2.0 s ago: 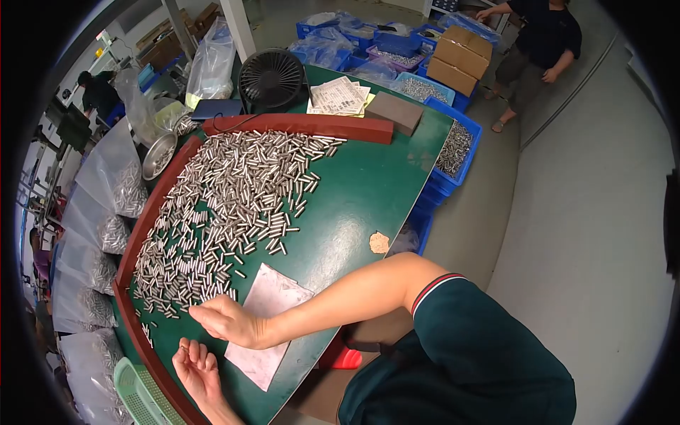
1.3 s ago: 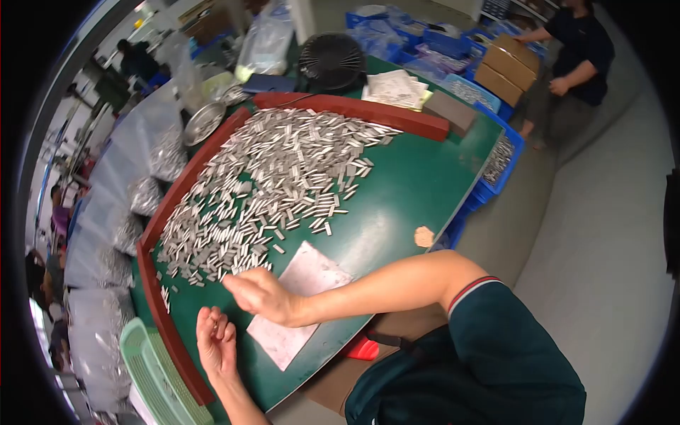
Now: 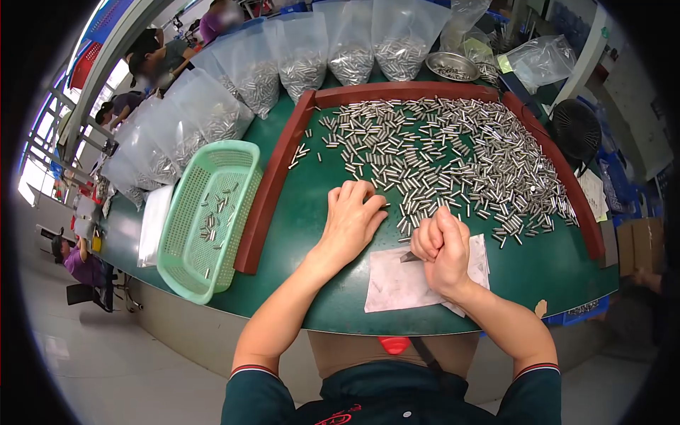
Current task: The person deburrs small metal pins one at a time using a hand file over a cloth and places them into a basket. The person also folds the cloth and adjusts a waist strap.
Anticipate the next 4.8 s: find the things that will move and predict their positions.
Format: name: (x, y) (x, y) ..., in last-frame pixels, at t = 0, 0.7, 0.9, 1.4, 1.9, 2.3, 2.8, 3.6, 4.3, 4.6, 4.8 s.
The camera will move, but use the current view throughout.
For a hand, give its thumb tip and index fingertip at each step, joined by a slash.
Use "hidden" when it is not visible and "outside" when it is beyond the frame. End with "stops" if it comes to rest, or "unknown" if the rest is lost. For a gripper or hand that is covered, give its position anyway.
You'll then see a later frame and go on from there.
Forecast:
metal hand file: (410, 257) (410, 257) (410, 256) (415, 253) (420, 250) (421, 255) (425, 256) (429, 254) (441, 268) stops
small metal pin: hidden (371, 201) (372, 202) (375, 205) (395, 238) (407, 259) (408, 261) (409, 260) (409, 265) (402, 263) hidden
left hand: (376, 213)/(380, 202) (364, 199)/(375, 197) (366, 199)/(378, 198) (369, 205)/(380, 203) (399, 268)/(400, 259) (399, 265)/(395, 260) (400, 266)/(397, 261) (403, 265)/(399, 259) (405, 264)/(400, 261) (399, 259)/(394, 256) (390, 245)/(383, 248)

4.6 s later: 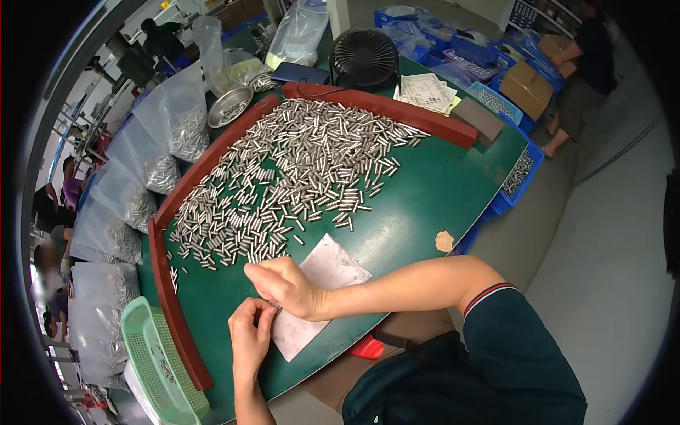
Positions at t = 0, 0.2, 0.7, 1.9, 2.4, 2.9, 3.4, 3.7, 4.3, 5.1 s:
small metal pin: (274, 310) hidden hidden hidden hidden (268, 307) (258, 311) (225, 303) hidden hidden
left hand: (268, 310)/(264, 310) (254, 306)/(251, 311) (245, 309)/(240, 305) (273, 314)/(266, 309) (272, 313)/(265, 310) (266, 314)/(260, 312) (250, 308)/(249, 302) (214, 302)/(224, 296) (249, 309)/(241, 314) (260, 299)/(258, 297)

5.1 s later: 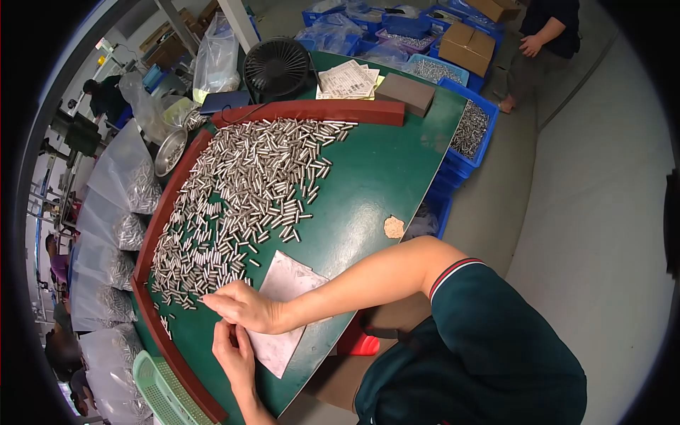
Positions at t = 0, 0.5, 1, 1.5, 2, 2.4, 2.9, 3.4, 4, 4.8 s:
metal hand file: hidden hidden hidden hidden (246, 333) (251, 332) hidden hidden hidden (272, 304)
left hand: (235, 326)/(233, 324) (235, 323)/(231, 323) (234, 321)/(231, 323) (235, 319)/(230, 322) (237, 337)/(233, 335) (247, 342)/(245, 339) (223, 338)/(223, 335) (225, 336)/(221, 333) (224, 334)/(221, 333) (232, 336)/(235, 331)
right hand: (203, 301)/(230, 316) (204, 299)/(230, 315) (204, 300)/(229, 314) (203, 300)/(229, 313) (203, 297)/(229, 312) (203, 297)/(229, 310) (202, 298)/(228, 312) (202, 297)/(229, 313) (201, 301)/(229, 317) (288, 358)/(279, 349)

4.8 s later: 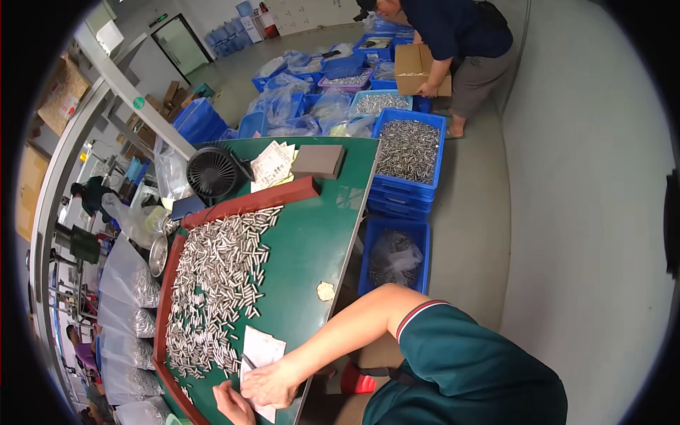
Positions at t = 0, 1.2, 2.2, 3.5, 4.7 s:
left hand: (226, 392)/(228, 388) (223, 393)/(221, 382) (223, 397)/(223, 390) (222, 398)/(221, 391) (218, 396)/(211, 393)
right hand: (272, 405)/(265, 399) (409, 205)/(412, 200) (407, 204)/(409, 188) (279, 364)/(271, 366) (273, 391)/(262, 392)

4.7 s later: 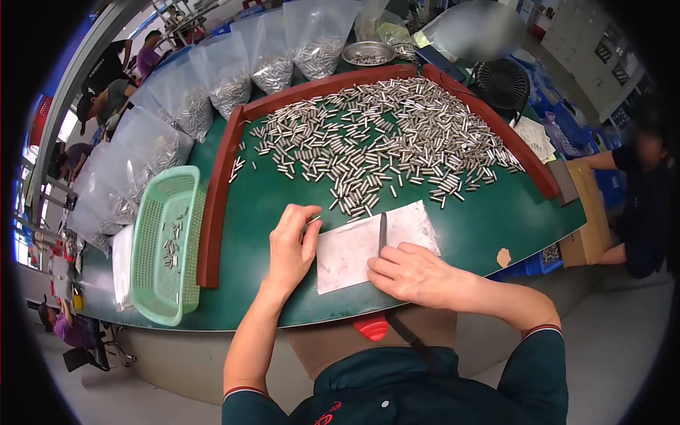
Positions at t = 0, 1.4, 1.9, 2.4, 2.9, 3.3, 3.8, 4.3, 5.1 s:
metal hand file: (382, 240) (370, 224) (383, 226) (385, 212) hidden hidden hidden hidden (366, 232)
small metal pin: (313, 220) (303, 210) (281, 209) hidden hidden hidden hidden hidden hidden
small metal pin: hidden hidden hidden hidden (327, 195) (316, 203) (316, 201) (316, 201) (355, 236)
left hand: (313, 223)/(313, 213) (292, 209)/(301, 209) (270, 204)/(285, 205) (316, 201)/(312, 206) (319, 205)/(323, 194) (312, 206)/(312, 199) (312, 206)/(316, 198) (313, 205)/(316, 199) (347, 241)/(347, 236)
right hand: (394, 285)/(382, 275) (382, 184)/(397, 214) (380, 173)/(394, 211) (393, 167)/(401, 204) (386, 181)/(396, 216) (384, 184)/(395, 218) unknown

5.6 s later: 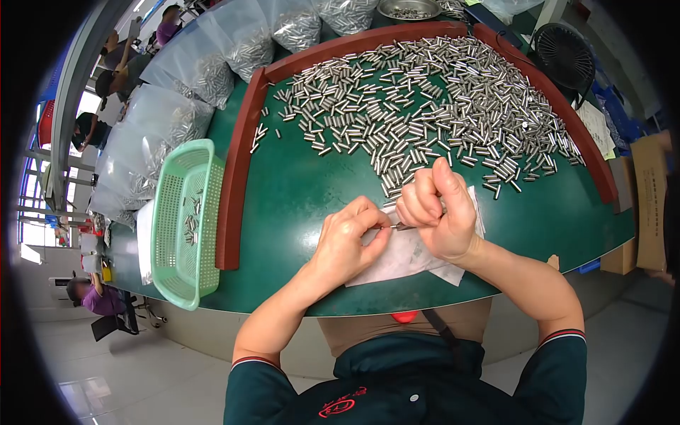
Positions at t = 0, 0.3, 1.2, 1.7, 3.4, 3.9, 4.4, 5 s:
metal hand file: (403, 226) (400, 226) (413, 215) (420, 208) (419, 217) (417, 217) (415, 217) (410, 222)
small metal pin: (390, 226) (389, 227) (369, 200) hidden hidden hidden hidden hidden
small metal pin: hidden hidden hidden hidden (353, 182) (364, 195) (340, 184) hidden
left hand: (381, 232)/(381, 226) (380, 231)/(381, 227) (361, 201)/(369, 194) (357, 191)/(365, 196) (348, 183)/(362, 178) (357, 190)/(369, 193) (330, 180)/(348, 179) (179, 182)/(163, 180)
right hand: (442, 156)/(437, 211) (437, 160)/(437, 213) (449, 154)/(454, 201) (460, 142)/(464, 192) (425, 161)/(443, 203) unknown

